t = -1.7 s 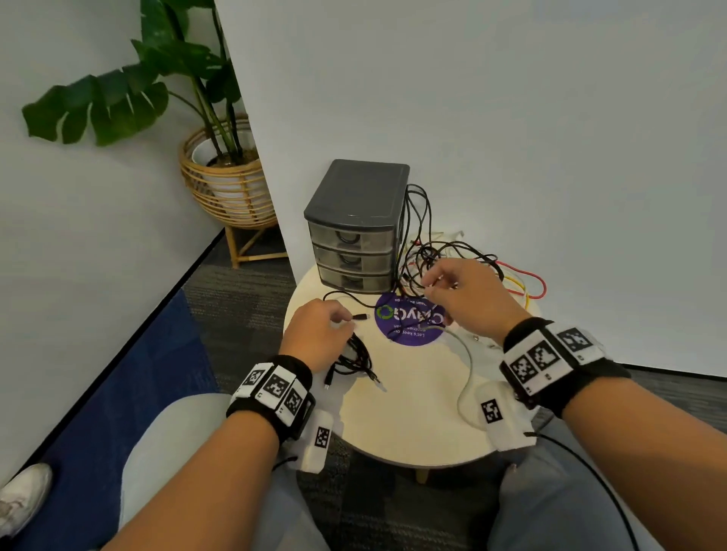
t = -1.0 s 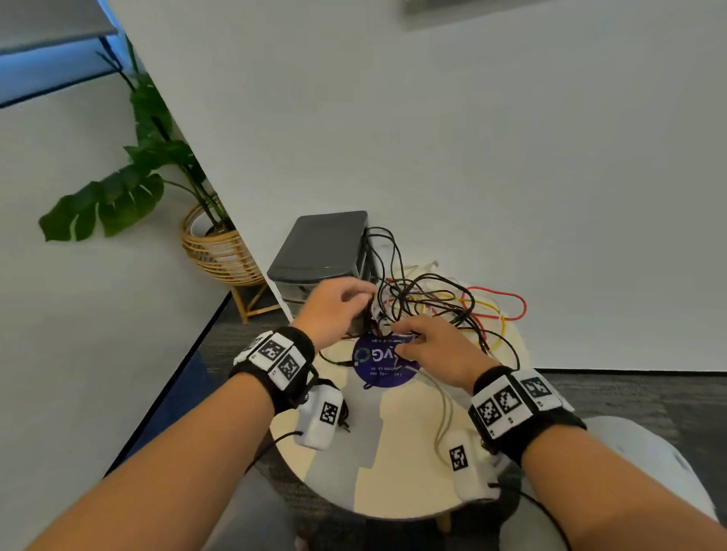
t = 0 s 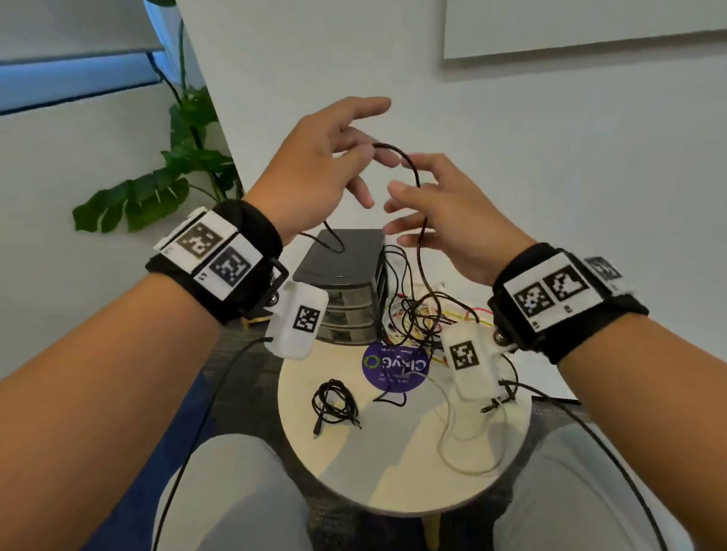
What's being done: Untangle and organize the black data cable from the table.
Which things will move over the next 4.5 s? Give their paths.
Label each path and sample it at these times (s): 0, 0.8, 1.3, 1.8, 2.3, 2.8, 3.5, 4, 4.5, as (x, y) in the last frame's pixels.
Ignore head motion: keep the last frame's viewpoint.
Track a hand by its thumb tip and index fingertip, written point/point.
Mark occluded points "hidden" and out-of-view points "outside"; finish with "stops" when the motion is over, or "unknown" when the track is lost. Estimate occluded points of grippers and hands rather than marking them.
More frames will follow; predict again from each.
thin black USB cable: (418, 187) (365, 196) (316, 237) (331, 176) (328, 208) (323, 201) (318, 199) (308, 193) (345, 207)
left hand: (365, 148)/(385, 107) (294, 162)/(337, 179) (314, 216)/(343, 219) (283, 165)/(335, 164) (315, 186)/(358, 223) (322, 173)/(347, 175) (317, 159)/(345, 188) (292, 138)/(339, 144) (346, 168)/(383, 215)
right hand: (392, 178)/(396, 164) (395, 222)/(396, 250) (327, 228)/(341, 243) (382, 201)/(383, 231) (343, 164)/(369, 184) (340, 220)/(361, 247) (333, 235)/(362, 264) (340, 211)/(364, 253) (358, 145)/(393, 177)

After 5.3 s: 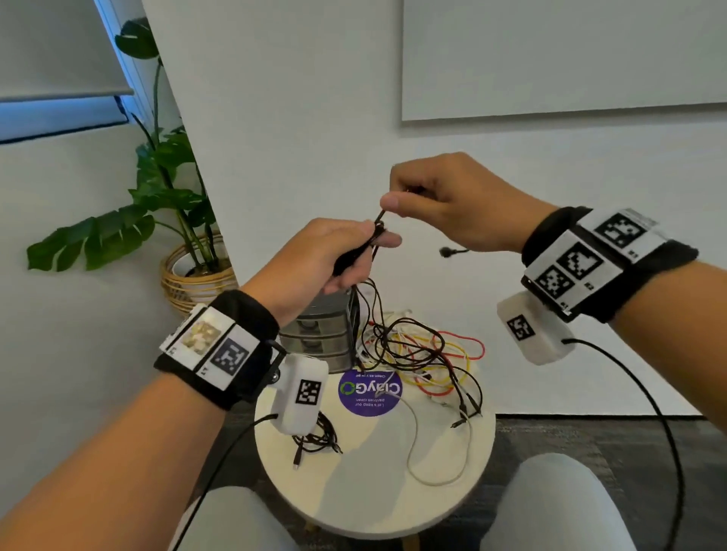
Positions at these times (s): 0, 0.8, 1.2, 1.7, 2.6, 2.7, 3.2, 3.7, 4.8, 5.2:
thin black USB cable: (361, 244) (377, 252) (367, 266) (384, 284) (402, 280) (403, 282) (402, 281) (400, 270) (367, 280) (361, 275)
left hand: (361, 218)/(388, 256) (386, 227)/(404, 259) (367, 233)/(393, 258) (369, 254)/(397, 271) (396, 264)/(405, 266) (397, 254)/(407, 267) (386, 248)/(405, 251) (386, 243)/(403, 240) (359, 251)/(367, 251) (350, 247)/(357, 251)
right hand: (383, 197)/(409, 215) (384, 253)/(403, 264) (367, 268)/(369, 236) (374, 250)/(399, 270) (395, 265)/(424, 288) (396, 265)/(429, 290) (427, 275)/(424, 292) (410, 270)/(399, 270) (399, 306)/(390, 287) (355, 328)/(364, 311)

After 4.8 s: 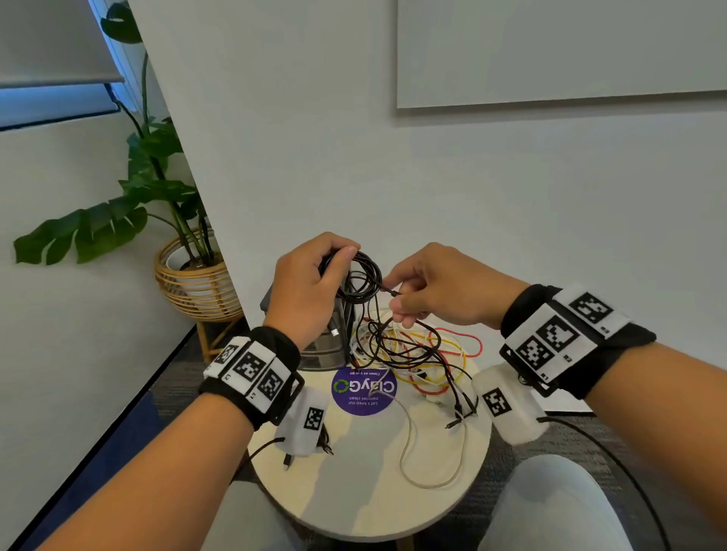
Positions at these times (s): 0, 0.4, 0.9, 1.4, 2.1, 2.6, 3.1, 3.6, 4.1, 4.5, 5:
thin black USB cable: (357, 277) (350, 272) (355, 267) (346, 284) (364, 264) (364, 256) (360, 259) (354, 264) (353, 259) (358, 270) (363, 283)
left hand: (348, 246)/(358, 247) (340, 243)/(347, 247) (334, 239)/(339, 240) (326, 266)/(328, 262) (356, 246)/(364, 237) (345, 245)/(357, 226) (340, 245)/(356, 228) (340, 244)/(359, 229) (338, 246)/(360, 228) (349, 254)/(371, 238) (348, 262)/(364, 254)
right hand: (390, 305)/(382, 285) (343, 329)/(353, 310) (334, 302)/(346, 301) (367, 314)/(378, 328) (370, 259)/(377, 229) (364, 256)/(345, 237) (362, 259)/(349, 240) (357, 259)/(347, 245) (357, 261)/(349, 259) (364, 277)/(367, 286) (392, 264)/(383, 261)

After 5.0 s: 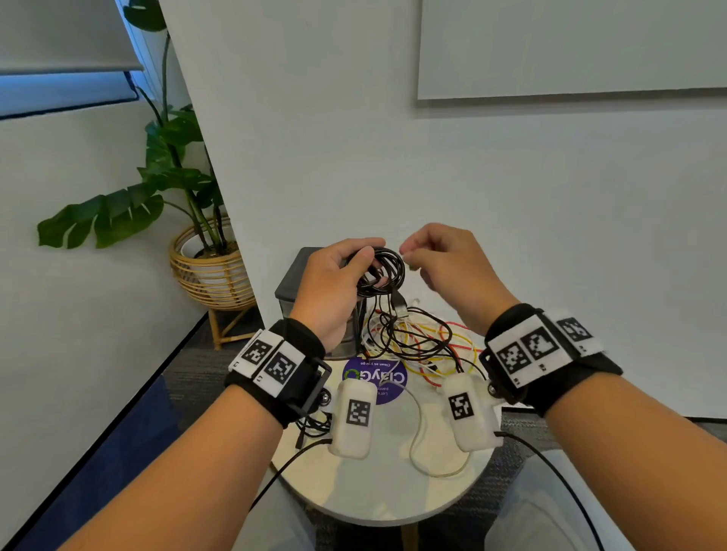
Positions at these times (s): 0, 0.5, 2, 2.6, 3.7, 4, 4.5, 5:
thin black USB cable: (381, 273) (384, 267) (374, 255) (362, 291) (356, 348) (329, 360) (325, 376) (329, 378)
left hand: (366, 251)/(383, 244) (372, 245)/(388, 239) (367, 232)/(376, 226) (362, 268)/(371, 264) (350, 334)/(356, 320) (330, 342)/(340, 318) (329, 365)/(332, 349) (330, 375)/(326, 360)
right hand: (410, 255)/(402, 251) (396, 293)/(378, 255) (382, 308)/(373, 310) (396, 319)/(385, 296) (361, 351)/(358, 339) (340, 358)/(332, 348) (342, 369)/(339, 365) (344, 367)/(344, 365)

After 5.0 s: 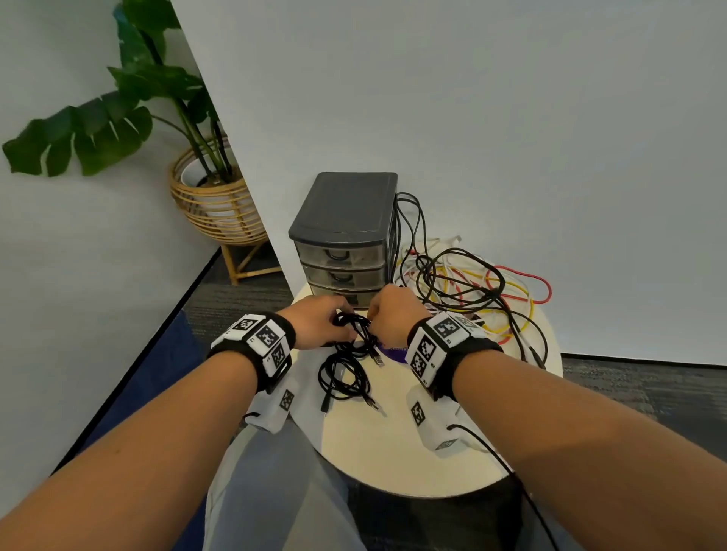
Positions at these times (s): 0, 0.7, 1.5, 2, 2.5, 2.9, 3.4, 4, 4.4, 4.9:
thick black cable with white tag: (454, 281) (474, 284) (475, 236) (478, 119) (467, 43) outside (375, 92) outside outside (382, 142)
left hand: (358, 331)/(353, 312) (449, 311)/(447, 293) (406, 160)/(438, 157) (347, 58)/(379, 14) outside outside outside/(433, 67) unknown
right hand: (373, 321)/(373, 317) (472, 321)/(471, 298) (473, 295)/(470, 298) (499, 185)/(481, 198) (458, 228)/(456, 266) (455, 35)/(439, 103) (343, 146)/(368, 175) outside (380, 167)/(383, 217) (406, 121)/(433, 165)

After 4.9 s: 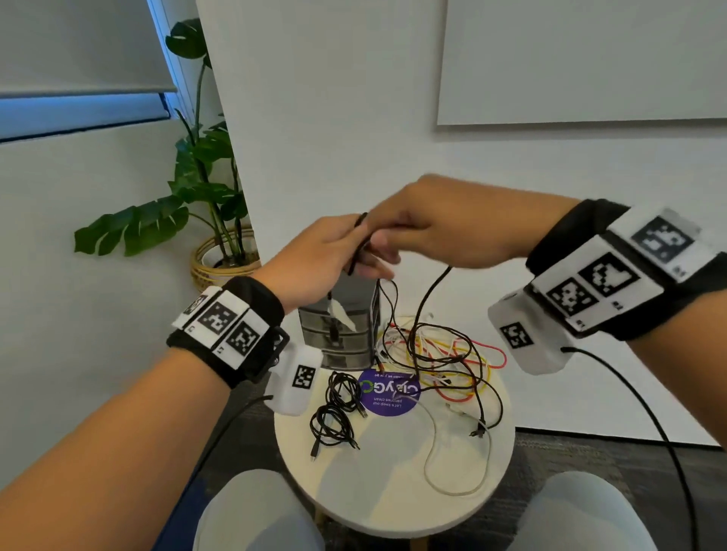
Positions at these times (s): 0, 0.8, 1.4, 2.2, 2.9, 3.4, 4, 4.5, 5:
thick black cable with white tag: (358, 250) (339, 259) (337, 242) (331, 211) (350, 185) (350, 207) (344, 197) (374, 234) (342, 230)
left hand: (369, 215)/(390, 240) (328, 205)/(353, 205) (327, 182)/(365, 190) (320, 155)/(354, 160) (334, 152)/(388, 164) (355, 181)/(380, 194) (348, 159)/(366, 158) (400, 215)/(396, 255) (342, 186)/(371, 186)
right hand: (372, 239)/(385, 259) (366, 312)/(387, 336) (370, 271)/(393, 303) (365, 262)/(382, 296) (390, 175)/(394, 221) (386, 202)/(418, 214) (369, 250)/(399, 282) (398, 220)/(423, 245) (381, 298)/(397, 327)

